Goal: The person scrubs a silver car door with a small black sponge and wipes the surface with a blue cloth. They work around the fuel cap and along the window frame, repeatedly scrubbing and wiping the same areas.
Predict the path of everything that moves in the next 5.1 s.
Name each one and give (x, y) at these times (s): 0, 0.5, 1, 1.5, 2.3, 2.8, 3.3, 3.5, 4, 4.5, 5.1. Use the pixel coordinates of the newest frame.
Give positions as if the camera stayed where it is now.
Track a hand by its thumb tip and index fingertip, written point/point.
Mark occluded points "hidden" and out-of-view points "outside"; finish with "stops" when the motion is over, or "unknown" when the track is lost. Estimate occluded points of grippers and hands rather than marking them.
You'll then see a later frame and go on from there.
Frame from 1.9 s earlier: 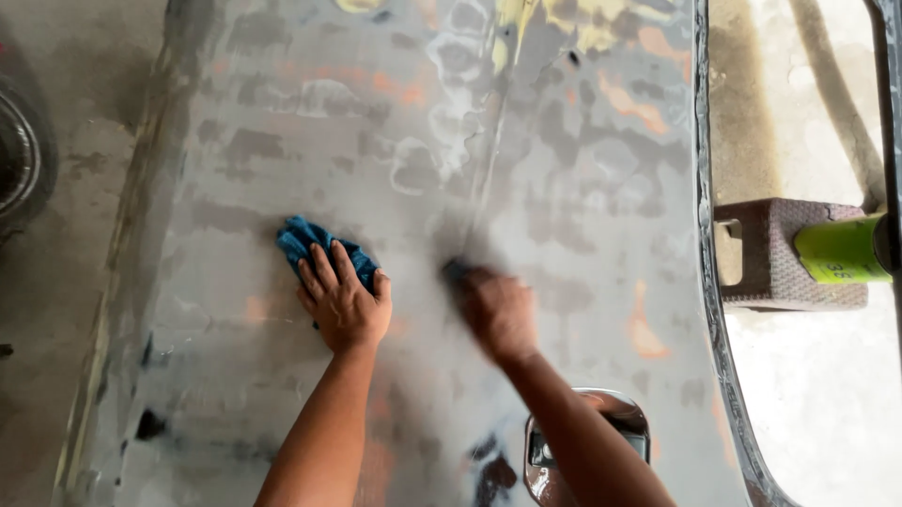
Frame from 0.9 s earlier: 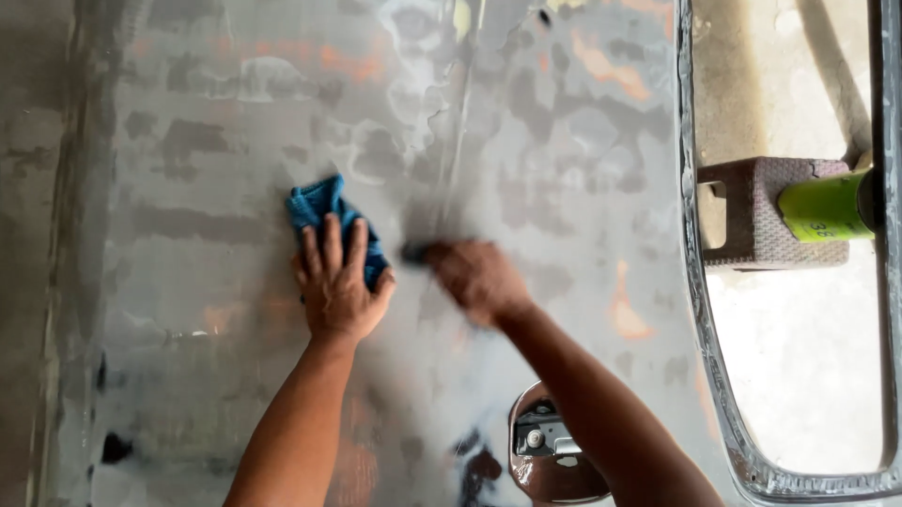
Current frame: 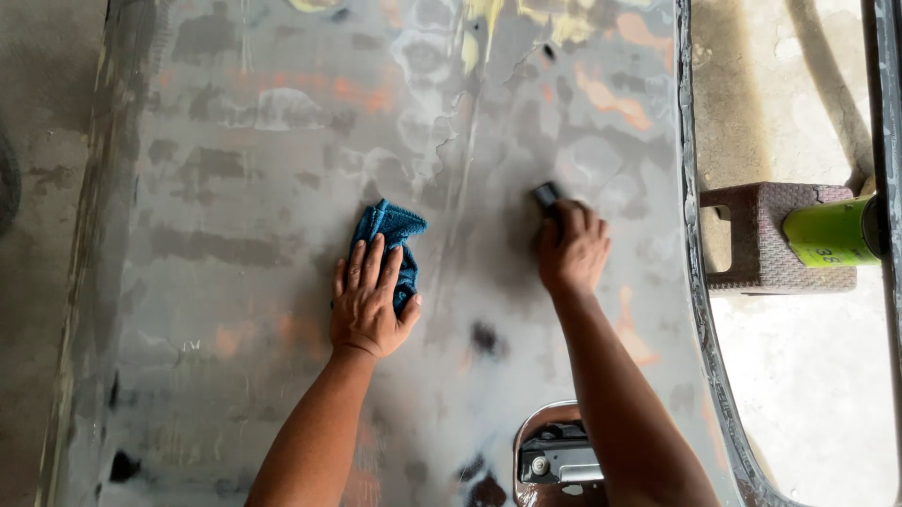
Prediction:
small black sponge: (550, 201) (539, 196) (450, 215) (431, 265) (441, 256) (434, 289) (441, 289) (571, 206) (571, 201) (569, 216) (565, 231)
right hand: (548, 222)/(555, 205) (537, 219)/(547, 198) (466, 240)/(463, 214) (463, 272)/(446, 253) (465, 280)/(438, 249) (461, 304)/(445, 282) (477, 300)/(456, 279) (561, 230)/(569, 212) (557, 227)/(565, 208) (558, 242)/(564, 222) (567, 258)/(572, 239)

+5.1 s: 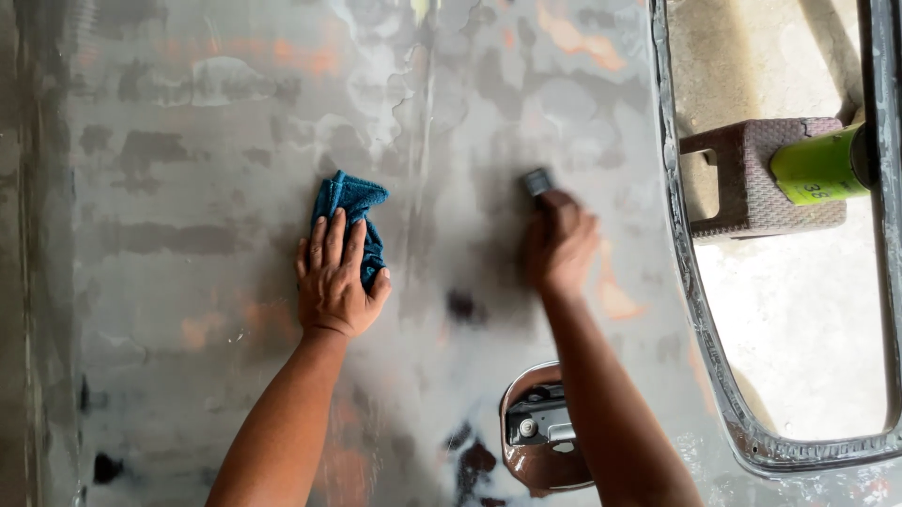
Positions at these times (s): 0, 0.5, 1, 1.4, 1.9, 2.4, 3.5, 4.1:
small black sponge: (538, 189) (530, 187) (545, 200) (572, 195) (560, 185) (491, 198) (457, 234) (461, 248)
right hand: (543, 217)/(546, 196) (533, 215)/(539, 194) (549, 228)/(555, 206) (558, 227)/(557, 206) (538, 216)/(545, 196) (502, 231)/(500, 203) (466, 249)/(470, 209) (474, 274)/(476, 251)

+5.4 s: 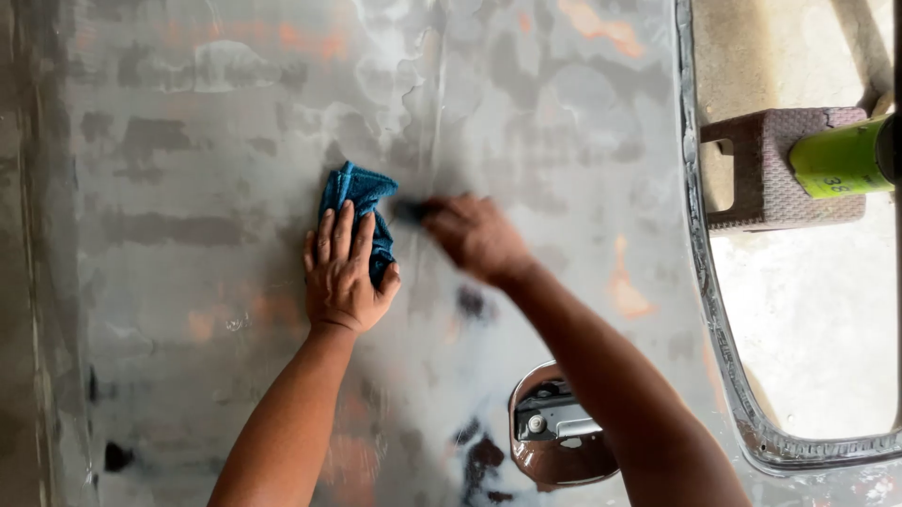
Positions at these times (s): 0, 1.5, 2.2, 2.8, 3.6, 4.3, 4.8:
blue cloth: (357, 210) (360, 205) (495, 139) (402, 242) (177, 412) (144, 366) (160, 286)
small black sponge: (414, 213) (576, 192) (601, 227) (606, 226) (601, 219) (265, 439) (240, 374)
left hand: (394, 263)/(368, 213) (395, 262)/(371, 210) (526, 203)/(517, 151) (437, 271)/(407, 227) (230, 409)/(179, 399) (201, 388)/(162, 351) (209, 317)/(169, 275)
right hand: (437, 234)/(426, 224) (538, 237)/(534, 220) (591, 247)/(601, 231) (596, 246)/(608, 229) (594, 236)/(605, 222) (296, 453)/(277, 443) (262, 398)/(253, 384)

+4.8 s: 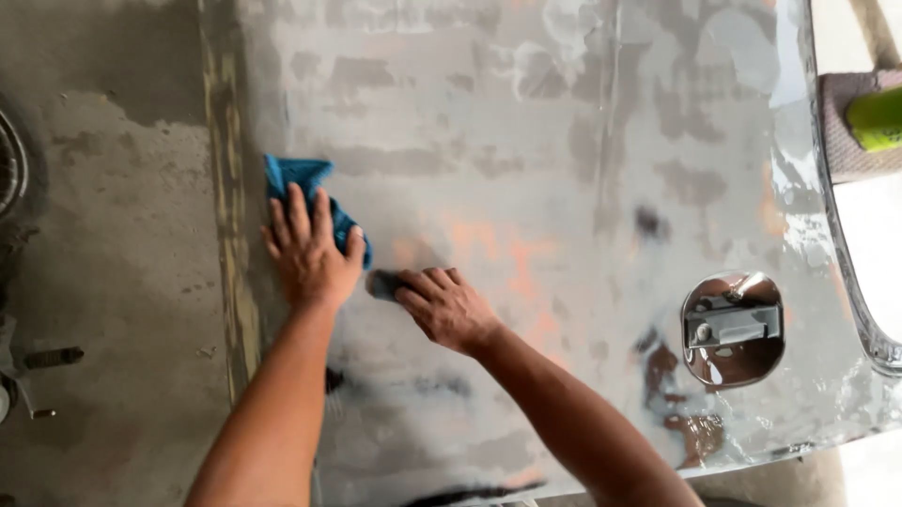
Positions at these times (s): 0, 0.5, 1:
blue cloth: (313, 201) (301, 188) (303, 197)
small black sponge: (388, 286) (391, 251) (374, 223)
left hand: (356, 233)/(320, 192) (355, 218)/(311, 175) (357, 224)/(314, 182)
right hand: (410, 308)/(400, 295) (418, 274)/(405, 260) (435, 223)/(418, 205)

